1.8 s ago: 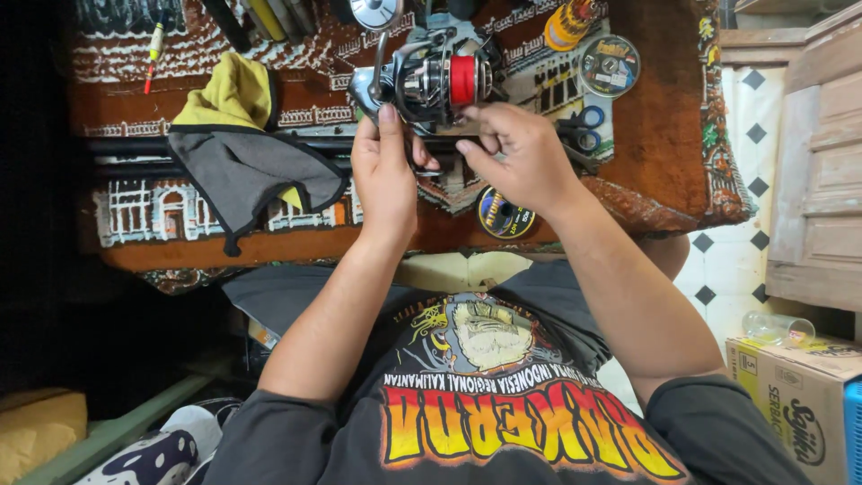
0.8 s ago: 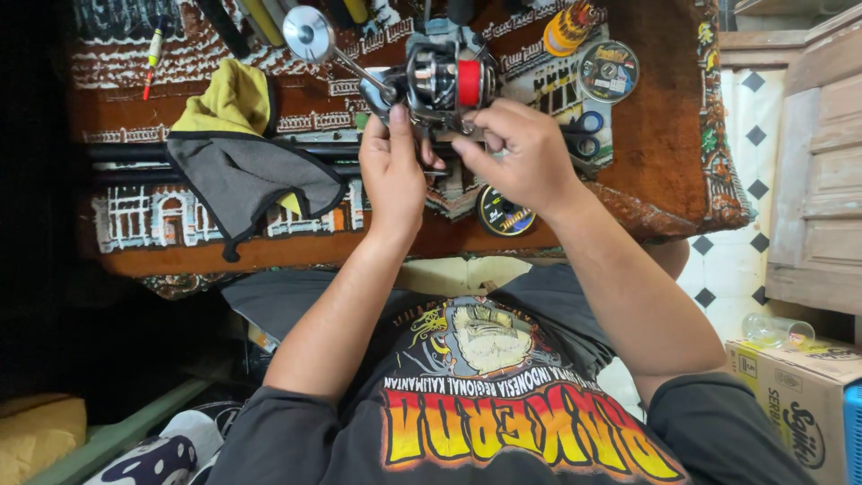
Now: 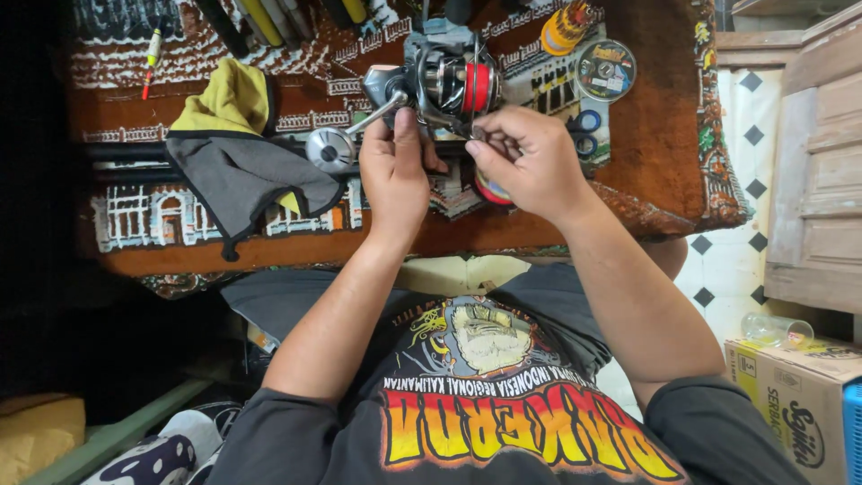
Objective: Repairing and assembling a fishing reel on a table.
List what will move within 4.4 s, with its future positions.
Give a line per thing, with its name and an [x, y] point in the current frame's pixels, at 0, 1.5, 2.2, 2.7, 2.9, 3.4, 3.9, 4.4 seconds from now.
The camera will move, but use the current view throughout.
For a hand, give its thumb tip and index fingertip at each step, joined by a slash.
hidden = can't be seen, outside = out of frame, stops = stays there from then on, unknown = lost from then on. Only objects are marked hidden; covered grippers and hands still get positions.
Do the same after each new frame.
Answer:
silver spinning fishing reel with red line: [436, 86] [445, 107] [452, 121] [463, 133] [451, 123] [461, 132] [459, 131] [443, 129]
left hand: [405, 114]/[416, 139] [407, 133]/[426, 144] [418, 143]/[435, 149] [430, 154]/[446, 160] [416, 144]/[433, 153] [424, 152]/[440, 167] [429, 153]/[443, 158] [413, 151]/[425, 159]
right hand: [470, 144]/[476, 137] [478, 170]/[482, 161] [486, 166]/[488, 165] [526, 123]/[507, 118] [486, 182]/[486, 171] [496, 169]/[499, 173] [511, 158]/[523, 164] [471, 186]/[477, 180]

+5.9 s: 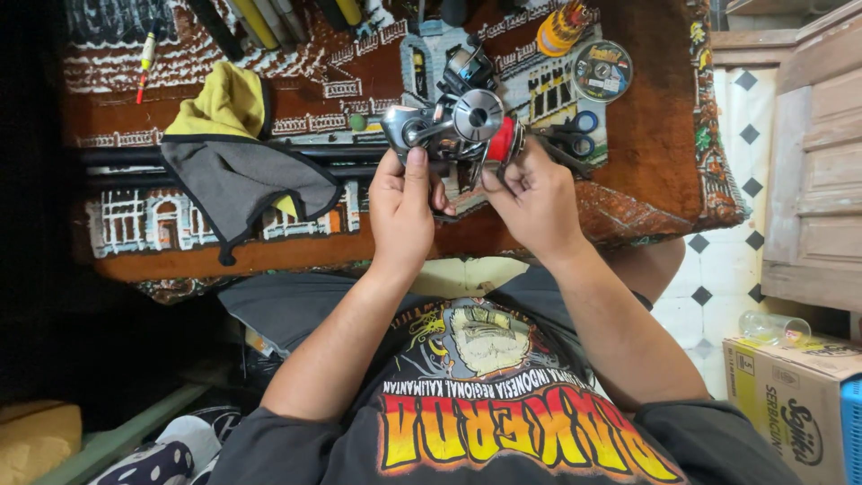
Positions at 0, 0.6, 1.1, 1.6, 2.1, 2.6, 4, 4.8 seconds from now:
silver spinning fishing reel with red line: [453, 132] [478, 148] [478, 149] [474, 148] [462, 142] [457, 140] [471, 145] [467, 149]
left hand: [415, 150]/[432, 163] [436, 159]/[451, 174] [441, 165]/[449, 177] [442, 164]/[452, 169] [431, 159]/[443, 167] [429, 155]/[442, 164] [440, 166]/[455, 175] [441, 165]/[454, 174]
right hand: [487, 169]/[504, 171] [522, 123]/[519, 127] [533, 120]/[537, 98] [532, 133]/[545, 141] [502, 172]/[511, 175] [484, 198]/[489, 190] [513, 172]/[509, 173] [489, 198]/[496, 191]

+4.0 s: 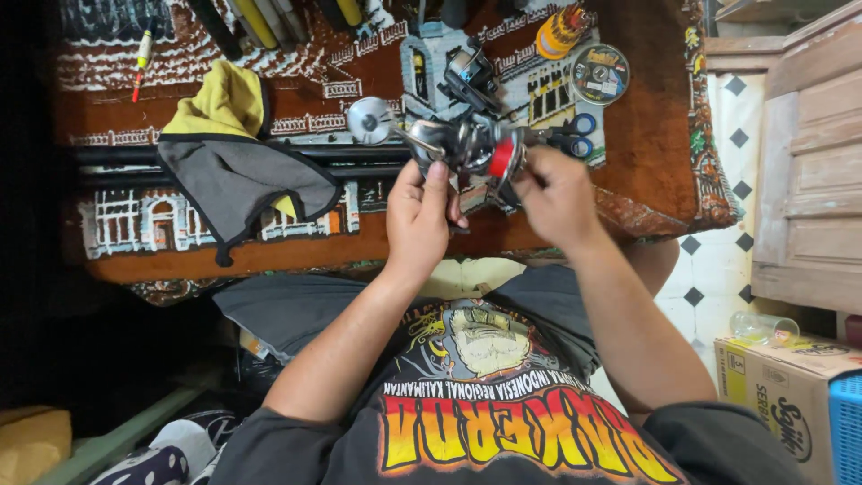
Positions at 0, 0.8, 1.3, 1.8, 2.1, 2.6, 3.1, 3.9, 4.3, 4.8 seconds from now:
silver spinning fishing reel with red line: [465, 144] [461, 148] [465, 140] [470, 147] [480, 157] [466, 145] [468, 143] [479, 158] [466, 141] [465, 143]
left hand: [434, 166]/[449, 175] [435, 165]/[449, 174] [431, 159]/[445, 168] [437, 163]/[452, 173] [451, 173]/[462, 179] [434, 159]/[447, 166] [434, 159]/[449, 173] [447, 170]/[458, 182] [432, 156]/[444, 167] [433, 159]/[445, 170]
right hand: [508, 172]/[503, 172] [484, 198]/[491, 190] [491, 200]/[497, 201] [495, 194]/[509, 189] [544, 147]/[545, 145] [505, 174]/[517, 179] [490, 200]/[495, 203] [542, 142]/[551, 142] [485, 201]/[496, 198] [502, 179]/[510, 154]

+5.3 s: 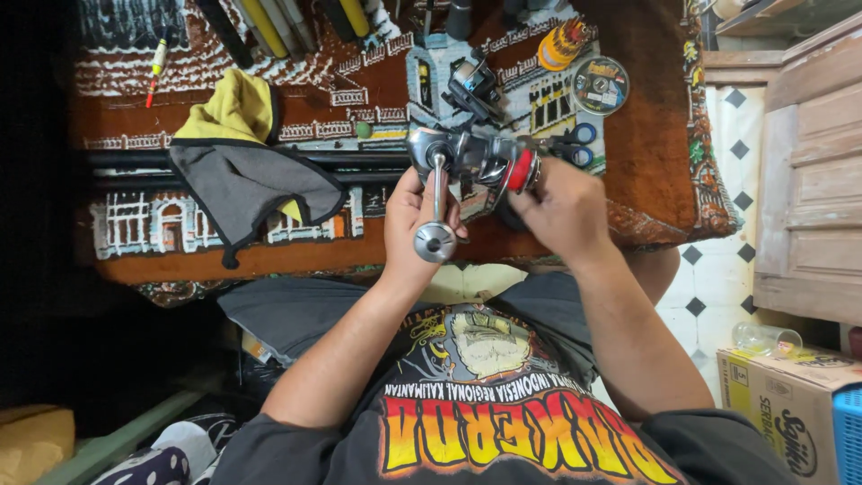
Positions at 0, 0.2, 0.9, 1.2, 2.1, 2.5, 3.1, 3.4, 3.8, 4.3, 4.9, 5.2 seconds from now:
silver spinning fishing reel with red line: [471, 158] [471, 156] [465, 152] [481, 170] [461, 153] [473, 157] [469, 160] [453, 153] [459, 152] [469, 153] [475, 166] [456, 154]
right hand: [513, 186]/[525, 182] [481, 214]/[498, 219] [487, 219]/[497, 200] [546, 155]/[556, 151] [499, 198]/[495, 197] [523, 141]/[520, 132] [518, 154]/[506, 147] [488, 196]/[494, 191] [463, 193]/[487, 198] [526, 147]/[515, 137] [524, 145]/[520, 144] [489, 202]/[493, 204]

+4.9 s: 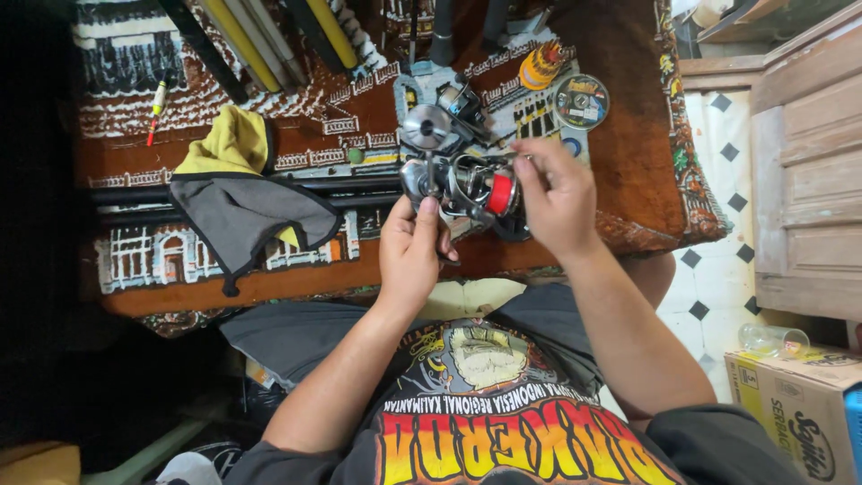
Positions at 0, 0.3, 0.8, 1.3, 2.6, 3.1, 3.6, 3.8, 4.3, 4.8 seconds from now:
silver spinning fishing reel with red line: [462, 185] [444, 174] [450, 177] [456, 180] [443, 179] [458, 191] [445, 180] [440, 177] [443, 175] [453, 173]
left hand: [427, 201]/[442, 206] [411, 191]/[426, 196] [415, 196]/[425, 196] [425, 195]/[437, 200] [411, 196]/[427, 201] [426, 204]/[442, 213] [412, 197]/[428, 211] [409, 195]/[425, 206] [410, 190]/[424, 205] [423, 192]/[435, 205]
right hand: [508, 162]/[504, 161] [477, 218]/[481, 219] [482, 230]/[479, 223] [476, 228]/[478, 228] [469, 228]/[474, 215] [514, 170]/[516, 154] [469, 224]/[483, 231] [466, 221]/[473, 219] [491, 189]/[482, 186] [504, 152]/[505, 139]

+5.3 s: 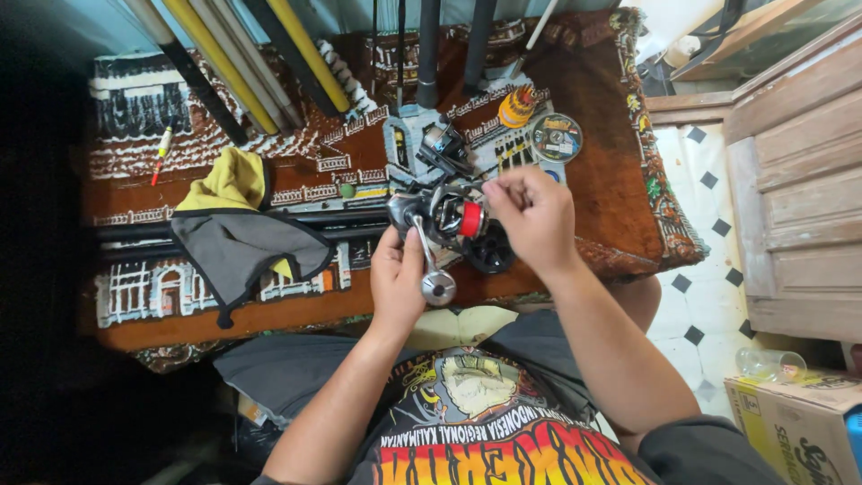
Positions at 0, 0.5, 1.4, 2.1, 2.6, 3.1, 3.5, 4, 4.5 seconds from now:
silver spinning fishing reel with red line: [438, 213] [430, 208] [434, 206] [422, 201] [442, 214] [455, 216] [439, 208] stops
left hand: [415, 229]/[426, 235] [407, 225]/[419, 232] [407, 222]/[423, 228] [389, 218]/[405, 230] [411, 231]/[424, 243] [422, 235]/[433, 234] [403, 227]/[418, 235] stops
right hand: [485, 185]/[491, 186] [480, 216]/[485, 220] [479, 209]/[471, 201] [459, 242]/[452, 245] [483, 196]/[472, 184] [504, 182]/[501, 193] [490, 232]/[499, 182] [476, 226]/[486, 233] [461, 246]/[484, 256]

